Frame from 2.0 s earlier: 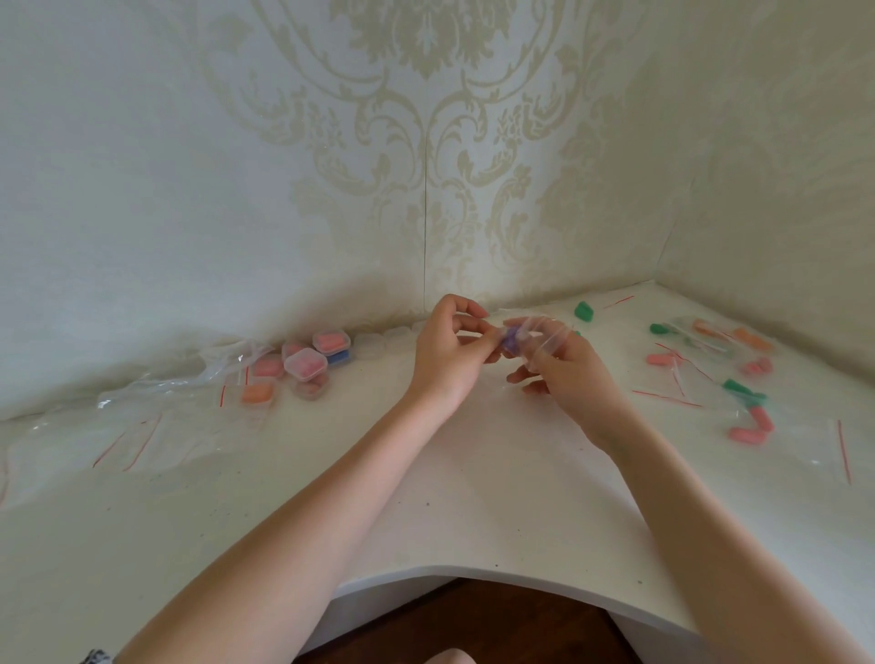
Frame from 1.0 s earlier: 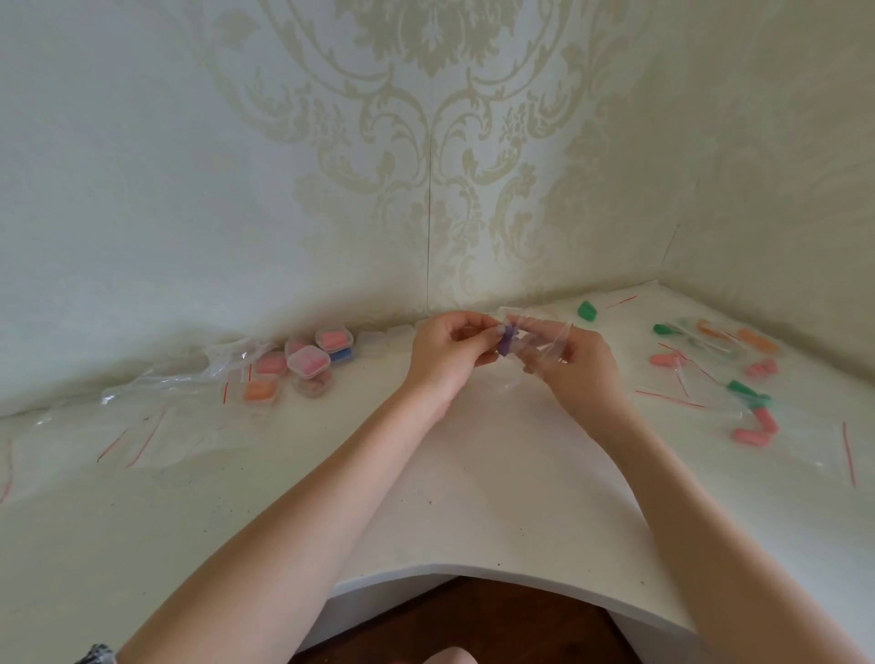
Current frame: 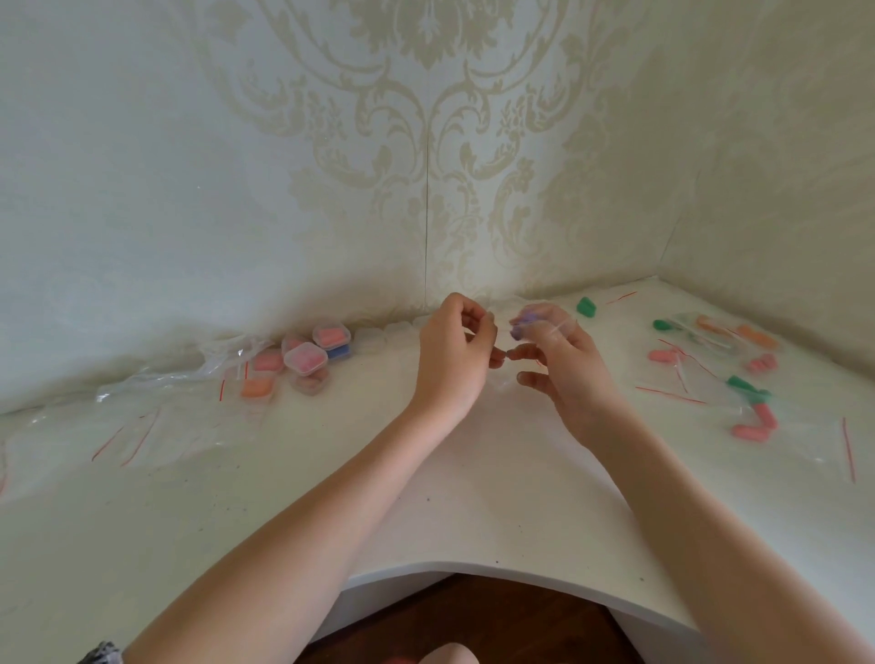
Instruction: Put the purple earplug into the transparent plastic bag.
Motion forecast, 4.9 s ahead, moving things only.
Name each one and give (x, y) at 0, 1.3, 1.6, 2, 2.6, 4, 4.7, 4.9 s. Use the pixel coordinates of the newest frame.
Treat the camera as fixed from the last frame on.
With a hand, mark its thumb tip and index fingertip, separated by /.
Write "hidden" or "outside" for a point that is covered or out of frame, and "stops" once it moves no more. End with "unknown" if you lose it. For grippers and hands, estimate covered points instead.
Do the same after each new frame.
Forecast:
clear zip bag with red seal: (524, 324) (489, 309) (331, 298) (164, 347) hidden (174, 355) stops
small clear plastic case: (500, 378) (500, 378) (500, 378) (500, 378) hidden (475, 346) (484, 353) (477, 349)
left hand: (485, 312)/(485, 322) (444, 299)/(448, 312) (271, 262)/(274, 267) (74, 364)/(83, 332) (195, 305)/(225, 294) (481, 330)/(481, 356) (480, 328)/(490, 361) (497, 340)/(482, 364)
right hand: (518, 328)/(512, 321) (522, 322)/(511, 322) (530, 325)/(515, 322) (532, 344)/(514, 337) (482, 389)/(476, 355) (482, 351)/(473, 333) (483, 344)/(462, 323) (477, 361)/(466, 329)

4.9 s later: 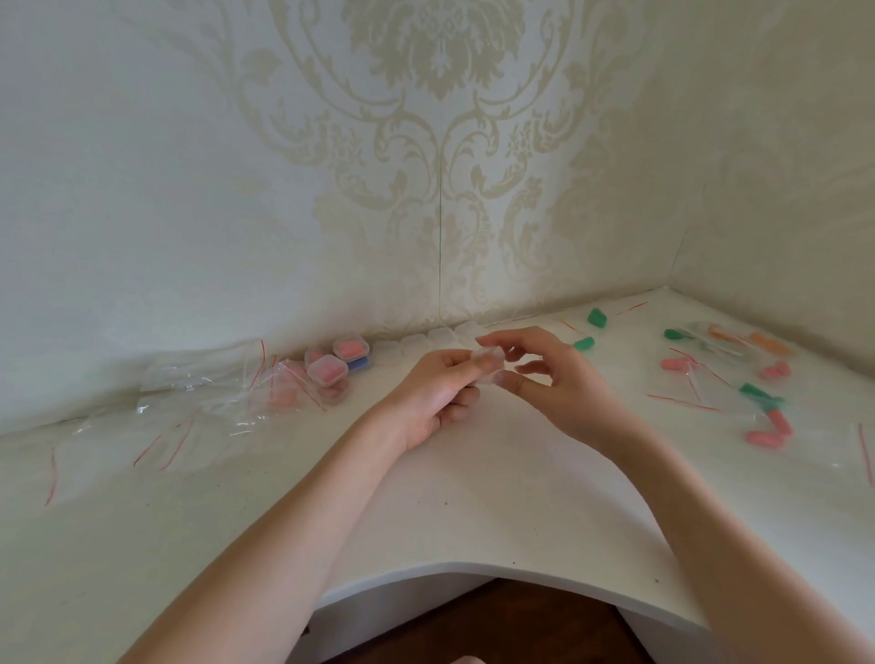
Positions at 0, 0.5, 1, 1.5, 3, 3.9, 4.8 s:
pair of purple earplugs: hidden hidden hidden (454, 397) hidden (466, 368) (461, 373)
small clear plastic case: (491, 359) (496, 364) (494, 347) (492, 349) (506, 352) (474, 330) (475, 353)
left hand: (509, 350)/(496, 373) (505, 359)/(499, 375) (488, 343)/(490, 363) (487, 344)/(504, 371) (502, 344)/(507, 369) (468, 322)/(503, 333) (480, 353)/(486, 354)
right hand: (491, 370)/(480, 340) (495, 372)/(485, 354) (496, 355)/(501, 343) (507, 351)/(493, 342) (515, 341)/(487, 337) (475, 388)/(467, 383) (478, 366)/(483, 366)

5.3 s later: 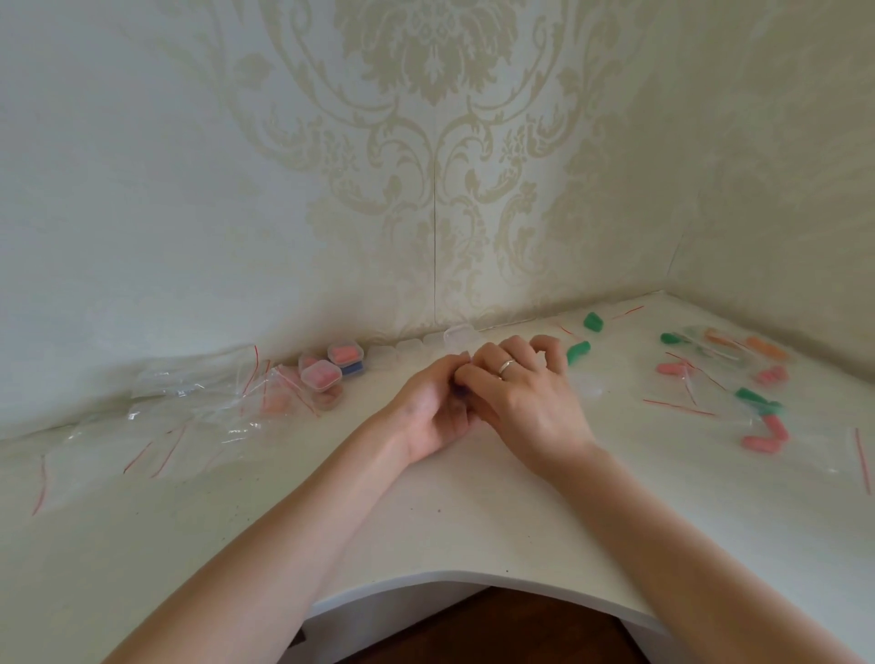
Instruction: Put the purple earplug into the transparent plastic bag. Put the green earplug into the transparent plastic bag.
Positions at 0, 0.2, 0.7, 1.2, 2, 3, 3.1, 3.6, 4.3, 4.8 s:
pair of purple earplugs: (482, 357) (493, 349) (480, 376) (485, 376) (459, 353) hidden hidden (367, 383) stops
small clear plastic case: (461, 341) (467, 359) (481, 379) (485, 377) (459, 352) hidden hidden (367, 383) stops
clear zip bag with red seal: (580, 355) (580, 355) (580, 355) (580, 355) (580, 355) (580, 355) (568, 360) (473, 344) (479, 347) (476, 353)
pair of green earplugs: (578, 352) (578, 352) (578, 352) (578, 352) (578, 352) (578, 352) (582, 351) (550, 347) (494, 341) hidden
left hand: (475, 366)/(484, 362) (476, 363)/(484, 365) (478, 357)/(489, 373) (468, 346)/(495, 367) (453, 344)/(453, 342) (375, 360)/(381, 351) (385, 361)/(389, 352) (484, 348)/(493, 354) (463, 347)/(464, 348) (489, 353)/(470, 365)
right hand: (471, 381)/(469, 380) (492, 354)/(485, 344) (490, 365)/(487, 363) (497, 357)/(502, 335) (540, 330)/(533, 325) (557, 371)/(554, 372) (574, 364)/(566, 368) (497, 378)/(482, 368) (529, 344)/(527, 348) (482, 372)/(476, 360)

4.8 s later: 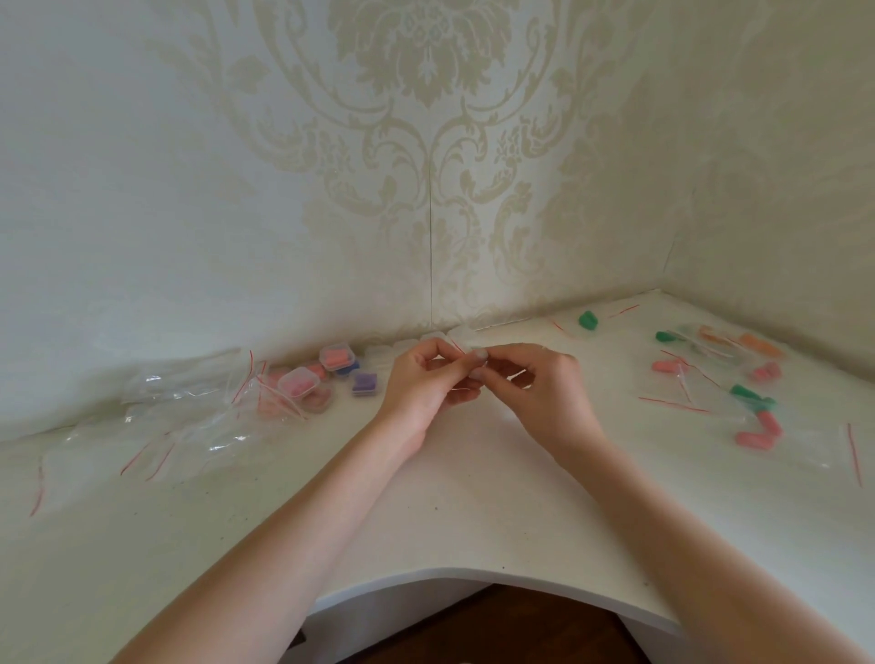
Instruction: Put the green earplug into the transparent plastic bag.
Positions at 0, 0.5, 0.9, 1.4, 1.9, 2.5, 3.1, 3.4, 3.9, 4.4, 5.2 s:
clear zip bag with red seal: (468, 350) (480, 351) (491, 366) (482, 356) (493, 366) (502, 350) (500, 348) (498, 355) stops
left hand: (485, 352)/(466, 364) (482, 348)/(482, 355) (480, 358)/(480, 374) (474, 362)/(469, 383) (484, 358)/(471, 379) (466, 338)/(470, 339) (470, 333)/(473, 345) (468, 347)/(468, 350) (462, 349)/(462, 353) (465, 352)/(461, 357) (466, 355)/(443, 352)
right hand: (478, 371)/(471, 360) (487, 355)/(484, 356) (494, 352)/(498, 365) (495, 357)/(507, 369) (517, 371)/(492, 380) (493, 348)/(487, 308) (495, 347)/(494, 347) (496, 351)/(483, 346) (482, 360)/(484, 355) (478, 362)/(475, 360) (485, 363)/(469, 346)

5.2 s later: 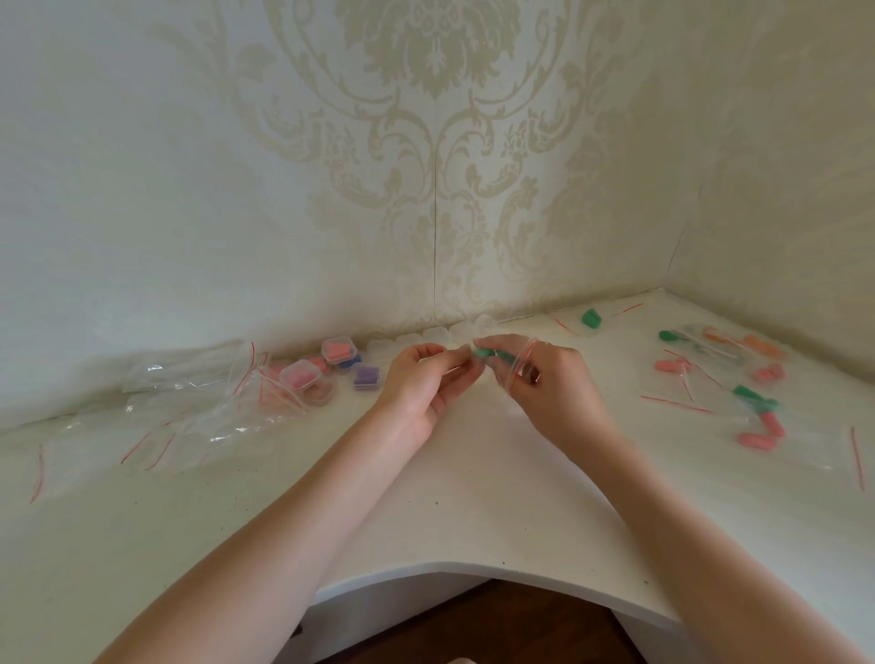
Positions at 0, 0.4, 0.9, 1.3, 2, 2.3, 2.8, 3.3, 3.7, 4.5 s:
clear zip bag with red seal: (500, 353) (507, 355) (499, 355) (509, 351) (485, 343) (490, 340) (480, 355) (478, 354) (471, 354) (229, 304)
pair of green earplugs: (492, 355) (496, 349) (486, 352) (501, 347) (494, 345) (506, 346) (496, 359) (502, 342) (495, 354) (549, 340)
left hand: (469, 351)/(446, 347) (477, 348)/(453, 336) (473, 350)/(452, 339) (471, 363)/(463, 355) (441, 354)/(433, 347) (440, 354)/(434, 345) (484, 334)/(492, 353) (475, 345)/(485, 347) (478, 350)/(475, 352) (207, 322)/(225, 280)
right hand: (488, 358)/(472, 341) (495, 353)/(480, 339) (489, 368)/(470, 333) (502, 354)/(483, 346) (508, 348)/(511, 347) (513, 351)/(502, 353) (507, 362)/(494, 369) (508, 350)/(495, 334) (508, 355)/(490, 341) (553, 346)/(533, 331)

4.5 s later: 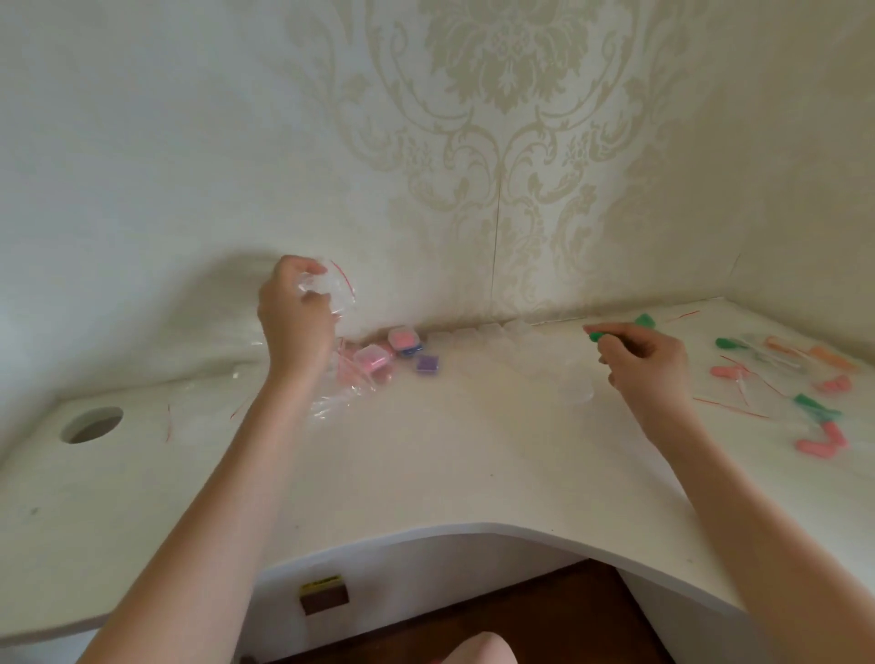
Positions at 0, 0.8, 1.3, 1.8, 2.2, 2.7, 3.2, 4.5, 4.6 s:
clear zip bag with red seal: (323, 290) (303, 308) (291, 318) stops
pair of green earplugs: (602, 337) hidden hidden hidden (597, 368) (605, 361) (613, 353) (624, 346) (624, 346)
small clear plastic case: (576, 387) (576, 387) (572, 373) (569, 361) (565, 358) (570, 343) (567, 333) (583, 363) (576, 355)
left hand: (303, 305)/(321, 270) (332, 297)/(336, 294) (577, 388)/(588, 362) (573, 377)/(571, 342) (568, 380)/(569, 341) (577, 358)/(572, 322) (559, 322)/(569, 328) (578, 356)/(595, 362) (573, 346)/(585, 350)
right hand: (605, 342)/(586, 328) (643, 375)/(623, 368) (634, 327)/(620, 358) (589, 345)/(571, 359) (554, 348)/(558, 359) (576, 326)/(582, 361) (567, 334)/(564, 307) (613, 327)/(586, 333) (625, 328)/(591, 329)

